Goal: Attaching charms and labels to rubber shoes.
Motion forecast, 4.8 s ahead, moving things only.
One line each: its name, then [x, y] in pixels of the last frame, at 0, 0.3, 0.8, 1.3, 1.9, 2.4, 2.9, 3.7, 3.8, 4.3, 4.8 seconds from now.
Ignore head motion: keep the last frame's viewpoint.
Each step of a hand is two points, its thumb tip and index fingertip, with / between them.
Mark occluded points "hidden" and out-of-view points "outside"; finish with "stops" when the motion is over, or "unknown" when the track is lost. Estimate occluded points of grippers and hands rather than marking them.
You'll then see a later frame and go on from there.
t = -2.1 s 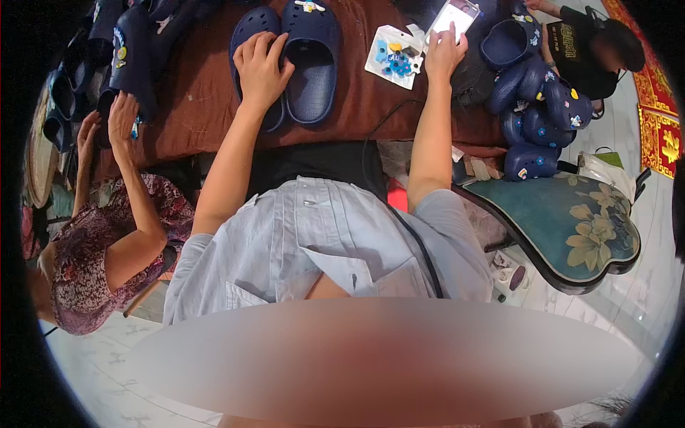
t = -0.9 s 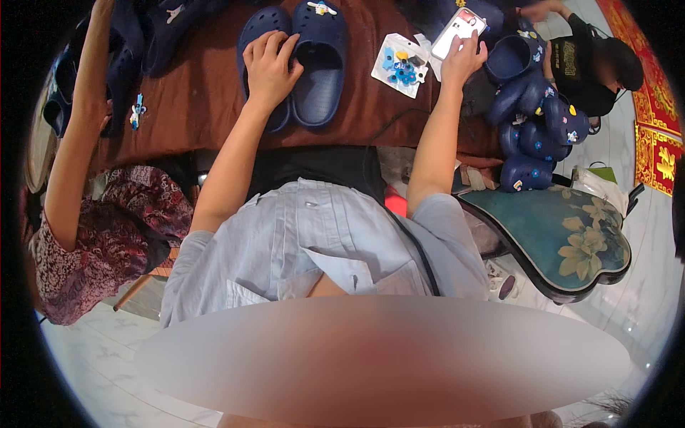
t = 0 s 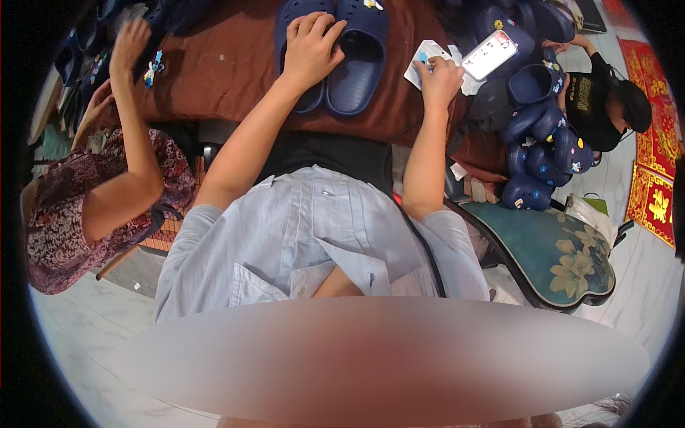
yellow charm: [435, 62] [436, 63] [435, 61] [426, 42] [386, 27] [382, 27] [380, 27] [382, 24] stops
right hand: [419, 65]/[432, 62] [433, 72]/[440, 69] [439, 67]/[444, 63] [425, 47]/[432, 43] [390, 27]/[390, 30] [389, 38]/[388, 31] [388, 38]/[381, 31] [389, 42]/[383, 25] [389, 43]/[381, 28] [414, 57]/[409, 47] [466, 80]/[466, 78]

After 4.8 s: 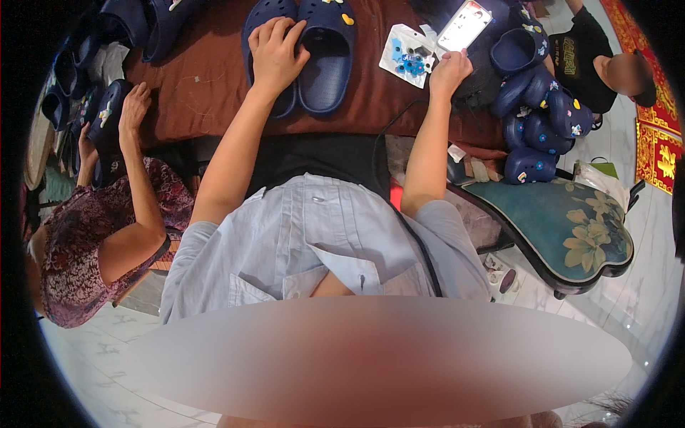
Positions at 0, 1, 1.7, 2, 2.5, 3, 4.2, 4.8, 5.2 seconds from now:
small blue charm: hidden hidden hidden hidden hidden hidden hidden [426, 69] [412, 56]
left hand: [301, 46]/[305, 23] [300, 49]/[305, 23] [300, 48]/[305, 22] [301, 47]/[304, 24] [301, 47]/[304, 24] [300, 47]/[303, 24] [304, 48]/[308, 22] [308, 46]/[310, 21] [305, 67]/[312, 48]
right hand: [446, 58]/[446, 56] [450, 58]/[449, 56] [451, 59]/[449, 58] [453, 52]/[452, 50] [464, 28]/[464, 27] [464, 34]/[464, 32] [423, 70]/[428, 65] [425, 73]/[432, 72] [413, 59]/[418, 58]

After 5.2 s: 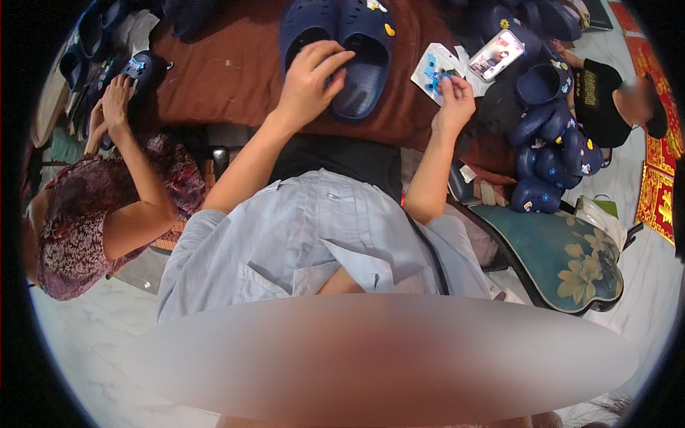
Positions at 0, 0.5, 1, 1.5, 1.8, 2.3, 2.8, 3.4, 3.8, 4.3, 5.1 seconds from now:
small blue charm: [443, 76] [313, 44] [291, 11] outside outside hidden hidden outside stops
blue and white lettered label: hidden hidden hidden hidden hidden hidden [433, 62] [435, 66] [437, 49] [366, 12] [345, 8]
left hand: [342, 71]/[352, 54] [321, 52]/[317, 36] [294, 14]/[291, 12] [312, 0]/outside [309, 7]/[311, 3] [298, 7]/[305, 4] [297, 9]/[311, 1] [314, 4]/[315, 1] [304, 1]/outside [309, 4]/outside [306, 12]/[307, 3]
right hand: [444, 79]/[449, 78] [326, 57]/[324, 46] [376, 57]/[379, 45] [364, 66]/[365, 55] [364, 67]/[365, 57] [361, 67]/[360, 58] [430, 66]/[438, 60] [438, 73]/[441, 68] [441, 63]/[444, 58] [377, 24]/[378, 17] [354, 23]/[355, 15]

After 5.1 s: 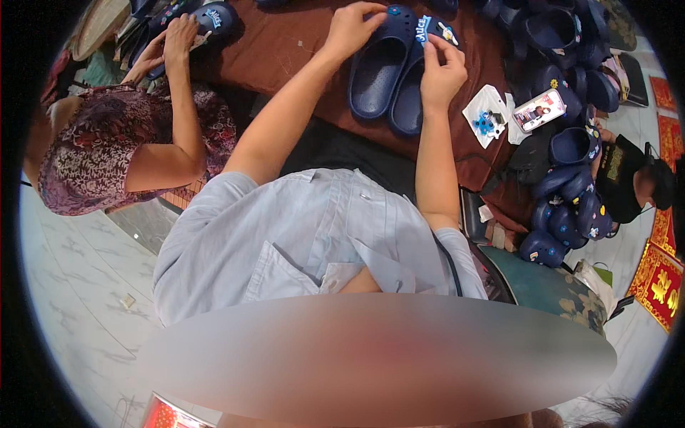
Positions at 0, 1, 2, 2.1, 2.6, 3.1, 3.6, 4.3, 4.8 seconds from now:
blue and white lettered label: [423, 29] [374, 23] [373, 22] [372, 22] [367, 19] [364, 21] [365, 24] [371, 26] [371, 26]
small blue charm: hidden hidden hidden hidden hidden [479, 118] [490, 124] [452, 49] [413, 23]
left hand: [384, 21]/[386, 12] [372, 22]/[367, 19] [357, 32]/[370, 23] [359, 31]/[368, 26] [339, 28]/[361, 20] [344, 30]/[362, 21] [347, 34]/[365, 21] [381, 71]/[400, 56] [386, 76]/[396, 65]
right hand: [427, 45]/[430, 39] [397, 56]/[401, 43] [389, 56]/[393, 41] [390, 56]/[393, 41] [394, 57]/[397, 43] [478, 122]/[484, 115] [491, 132]/[496, 128] [457, 58]/[460, 52] [418, 29]/[417, 23]

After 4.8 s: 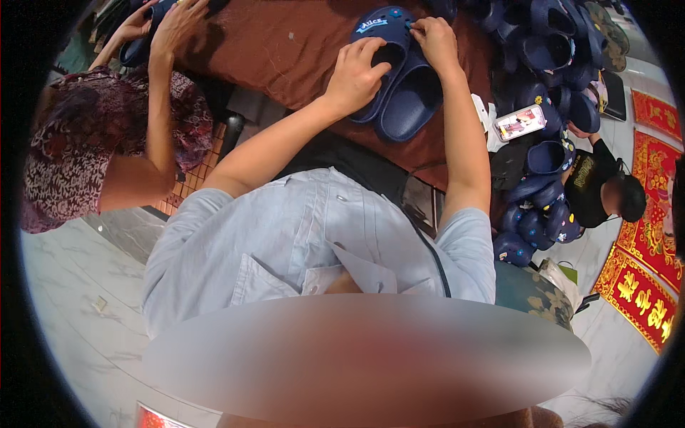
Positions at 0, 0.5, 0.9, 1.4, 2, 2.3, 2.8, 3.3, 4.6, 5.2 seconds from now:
small blue charm: [409, 25] [411, 27] [411, 27] [399, 25] [406, 25] [405, 23] [400, 18] [398, 24] [397, 15] [394, 14]
left hand: [376, 77]/[389, 67] [379, 80]/[391, 71] [379, 79]/[391, 70] [372, 81]/[383, 72] [376, 66]/[388, 51] [373, 13]/[380, 2] [390, 7]/[392, 3] [388, 23]/[392, 14] [393, 15]/[378, 13] [392, 14]/[378, 10]
right hand: [414, 31]/[413, 26] [417, 34]/[411, 28] [417, 35]/[413, 29] [403, 31]/[413, 16] [409, 24]/[415, 10] [413, 28]/[407, 24] [407, 32]/[402, 28] [406, 40]/[402, 33] [397, 27]/[405, 22] [396, 26]/[400, 19]

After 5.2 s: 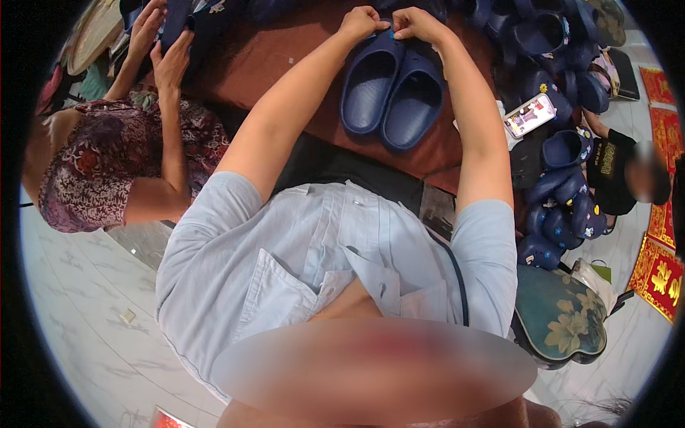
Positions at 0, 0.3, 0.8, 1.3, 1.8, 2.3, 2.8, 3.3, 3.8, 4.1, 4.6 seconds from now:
small blue charm: hidden hidden hidden hidden [472, 127] [467, 136] [466, 135] [448, 72] [409, 50] [406, 49] hidden
left hand: [388, 28]/[375, 26] [381, 32]/[375, 29] [386, 27]/[370, 27] [379, 29]/[389, 24] [380, 24]/[378, 22] [375, 40]/[388, 34] [367, 90]/[382, 83] [411, 65]/[400, 60] [409, 70]/[396, 63] stops
right hand: [393, 39]/[396, 32] [398, 33]/[402, 31] [383, 36]/[373, 35] [444, 74]/[446, 67] [469, 132]/[475, 128] [462, 138]/[468, 135] [461, 137]/[467, 133] [450, 79]/[454, 70] [410, 54]/[410, 48] [410, 54]/[408, 49] [398, 63]/[396, 49]

